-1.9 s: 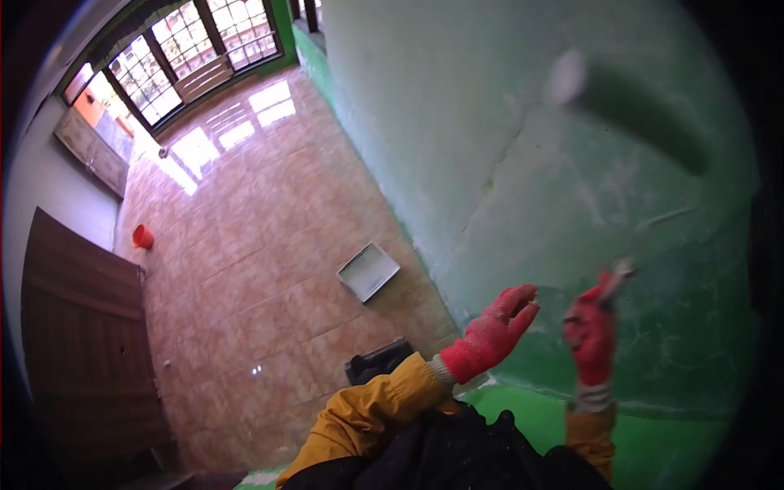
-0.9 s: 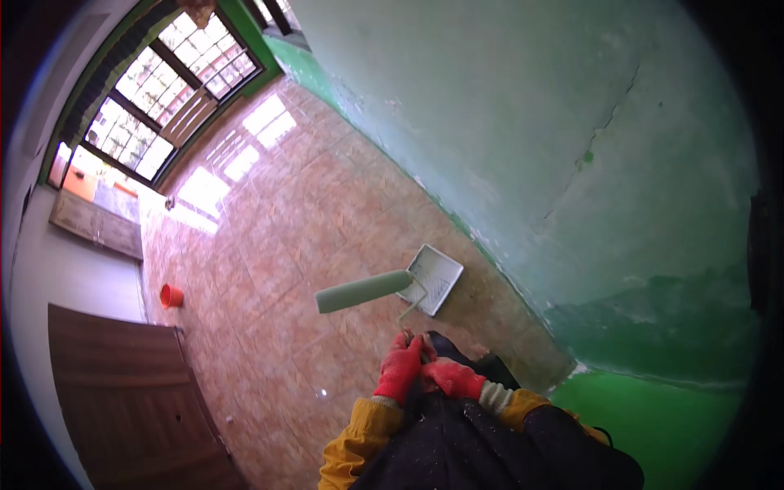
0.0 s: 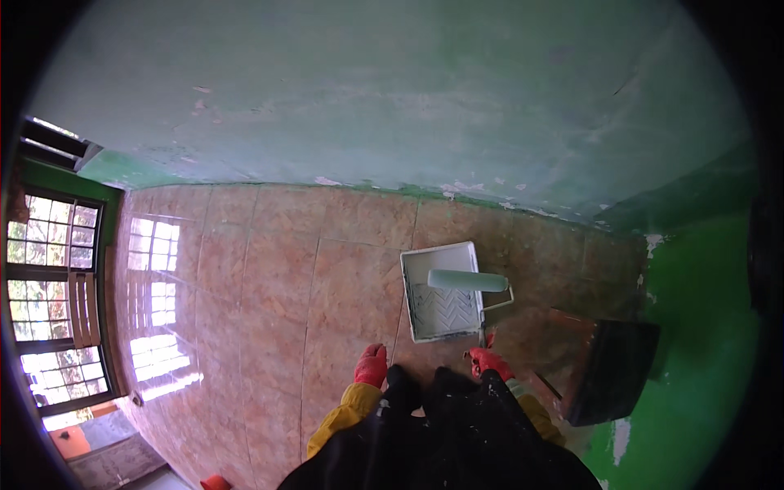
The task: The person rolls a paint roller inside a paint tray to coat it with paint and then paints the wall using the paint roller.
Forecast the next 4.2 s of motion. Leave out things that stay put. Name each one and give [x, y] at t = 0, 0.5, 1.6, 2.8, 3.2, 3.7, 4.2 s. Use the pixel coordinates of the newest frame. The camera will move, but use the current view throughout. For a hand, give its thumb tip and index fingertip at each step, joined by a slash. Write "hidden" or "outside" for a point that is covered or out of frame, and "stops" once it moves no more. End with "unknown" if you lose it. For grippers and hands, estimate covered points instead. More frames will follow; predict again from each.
paint roller: [467, 281] [449, 273] [399, 287] [372, 268] [384, 269] [393, 261] [377, 260]
white paint tray: [442, 292] [442, 292] [406, 295] [390, 297] stops
left hand: [383, 347]/[380, 345] [414, 307]/[407, 307] [378, 312]/[376, 317] [367, 316]/[355, 311] [370, 318]/[359, 312] stops
right hand: [472, 356]/[473, 362] [457, 323]/[457, 323] [430, 335]/[438, 325] [405, 318]/[408, 313] [419, 319]/[414, 306] [428, 310]/[422, 299] [414, 310]/[411, 302]

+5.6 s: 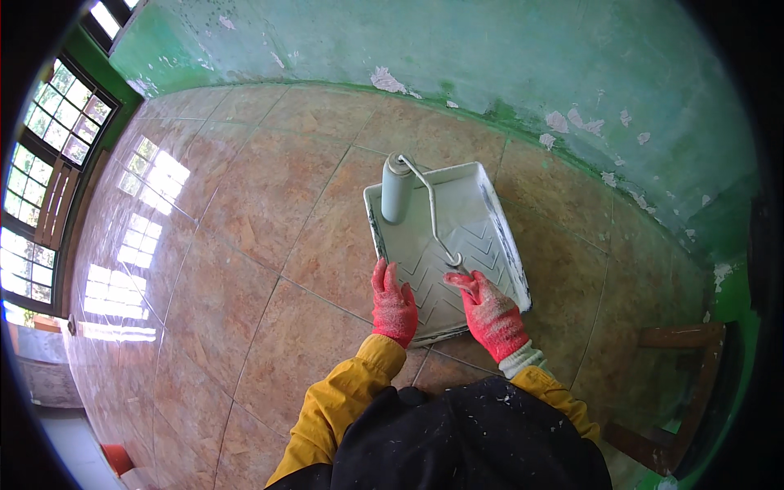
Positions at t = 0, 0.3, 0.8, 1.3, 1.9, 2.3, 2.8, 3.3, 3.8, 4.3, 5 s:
paint roller: [396, 189] [402, 180] [387, 184] [440, 184] [447, 199] [435, 216] [434, 205] [433, 195] [434, 214] [446, 260] [458, 305]
left hand: [405, 287]/[393, 264] [406, 287]/[393, 265] [406, 287]/[393, 264] [406, 287]/[393, 264] [405, 286]/[387, 266] [406, 291]/[391, 271] [407, 292]/[392, 272] [408, 292]/[392, 271] [401, 289]/[387, 269] [444, 329]/[440, 305] [520, 370]/[511, 371]
right hand: [470, 289]/[473, 278] [473, 278]/[475, 268] [464, 285]/[469, 271] [505, 287]/[499, 278] [487, 305]/[485, 289] [475, 310]/[474, 290] [471, 290]/[469, 273] [462, 274]/[466, 259] [475, 297]/[484, 280] [496, 350]/[483, 371] [510, 394]/[495, 410]

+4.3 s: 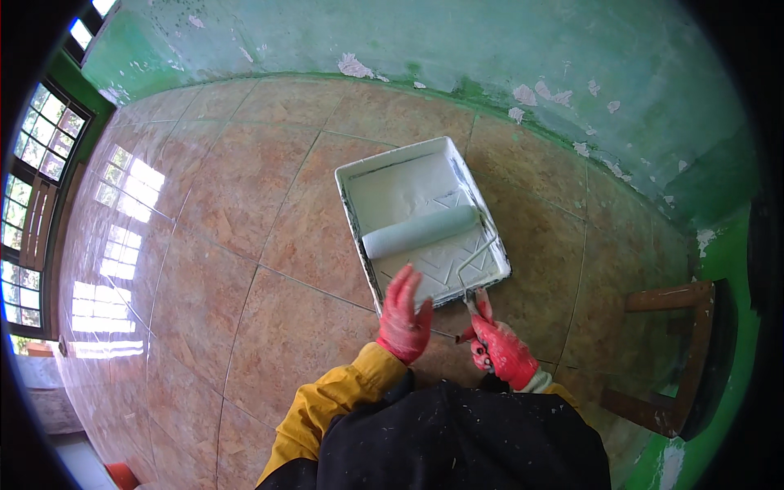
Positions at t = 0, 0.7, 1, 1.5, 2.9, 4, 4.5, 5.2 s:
paint roller: [420, 232] [437, 277] [423, 243] [428, 253] [414, 211] [426, 236] [422, 233] [430, 237]
left hand: [424, 300]/[417, 275] [507, 337]/[497, 340] [493, 290]/[481, 303] [510, 297]/[496, 312] [478, 246]/[469, 264] [503, 317]/[502, 313] [493, 298]/[483, 305] [505, 320]/[502, 320]
right hand: [479, 318]/[468, 341] [499, 363]/[486, 382] [480, 362]/[477, 338] [499, 369]/[495, 354] [466, 315]/[462, 299] [486, 361]/[482, 347] [472, 355]/[468, 338] [488, 366]/[480, 343]

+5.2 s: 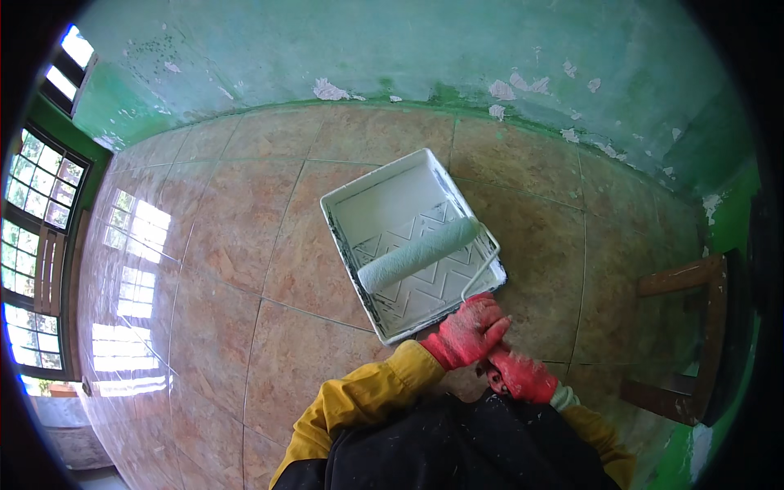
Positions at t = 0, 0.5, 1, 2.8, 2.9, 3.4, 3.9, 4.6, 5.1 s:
paint roller: [418, 255] [388, 213] [372, 163] [389, 165] [389, 164] [382, 160] [369, 167] [388, 165] [390, 167]
left hand: [503, 330]/[500, 329] [439, 287]/[411, 275] [451, 260]/[449, 267] [445, 315]/[426, 294] [442, 321]/[422, 301] [448, 346]/[434, 337] [457, 311]/[437, 293] [462, 292]/[452, 282] [458, 295]/[453, 284]
right hand: [491, 377]/[480, 355] [459, 345]/[447, 339] [452, 309]/[460, 320] [439, 300]/[434, 303] [440, 301]/[437, 303] [449, 294]/[448, 299] [447, 298]/[446, 290] [445, 301]/[446, 280] [446, 292]/[449, 276]

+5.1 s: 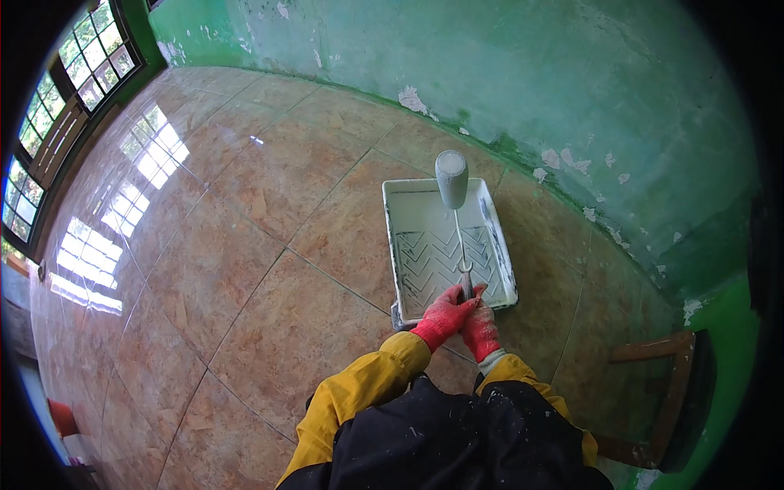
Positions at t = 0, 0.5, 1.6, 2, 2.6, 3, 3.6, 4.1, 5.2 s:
paint roller: [452, 180] [439, 181] [472, 194] [474, 194] [486, 197] [486, 197] [474, 196] [473, 197] [464, 195]
left hand: [477, 301]/[471, 294] [474, 303]/[467, 292] [481, 315]/[472, 298] stops
right hand: [456, 303]/[462, 291] [445, 311]/[456, 293] [466, 310]/[459, 315] [462, 315]/[460, 315] [462, 318]/[461, 317] [457, 322]/[475, 302] [458, 319]/[479, 298] [461, 319]/[470, 309] [463, 315]/[468, 304]

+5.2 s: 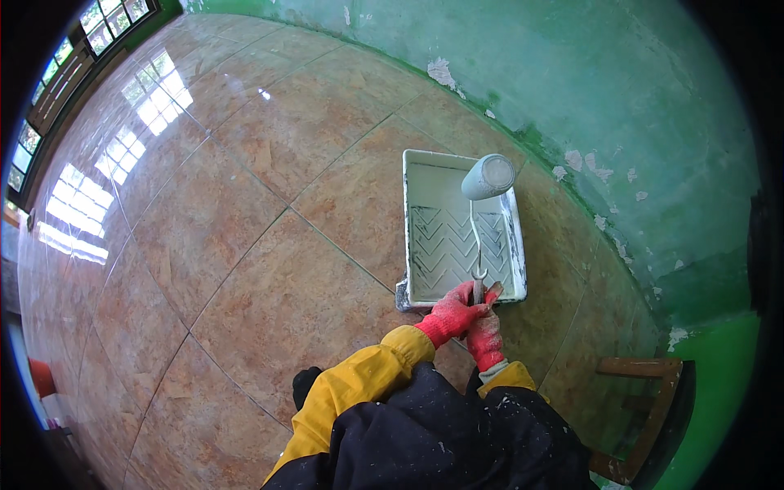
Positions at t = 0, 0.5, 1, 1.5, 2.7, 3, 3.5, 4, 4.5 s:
paint roller: [486, 178] [473, 174] [471, 174] [479, 168] [492, 146] [485, 147] [428, 146] [483, 125] [516, 144]
left hand: [486, 308]/[484, 292] [484, 305]/[482, 289] [485, 302]/[481, 290] [496, 297]/[488, 290] [509, 271]/[499, 270] [502, 270]/[495, 273] [468, 241]/[469, 260] [490, 240]/[477, 257] [512, 244]/[500, 262]
right hand: [467, 302]/[472, 292] [469, 295]/[468, 290] [470, 291]/[465, 286] [473, 299]/[470, 299] [490, 283]/[485, 281] [481, 285]/[484, 269] [462, 298]/[468, 270] [512, 297]/[494, 288] [633, 412]/[639, 401]

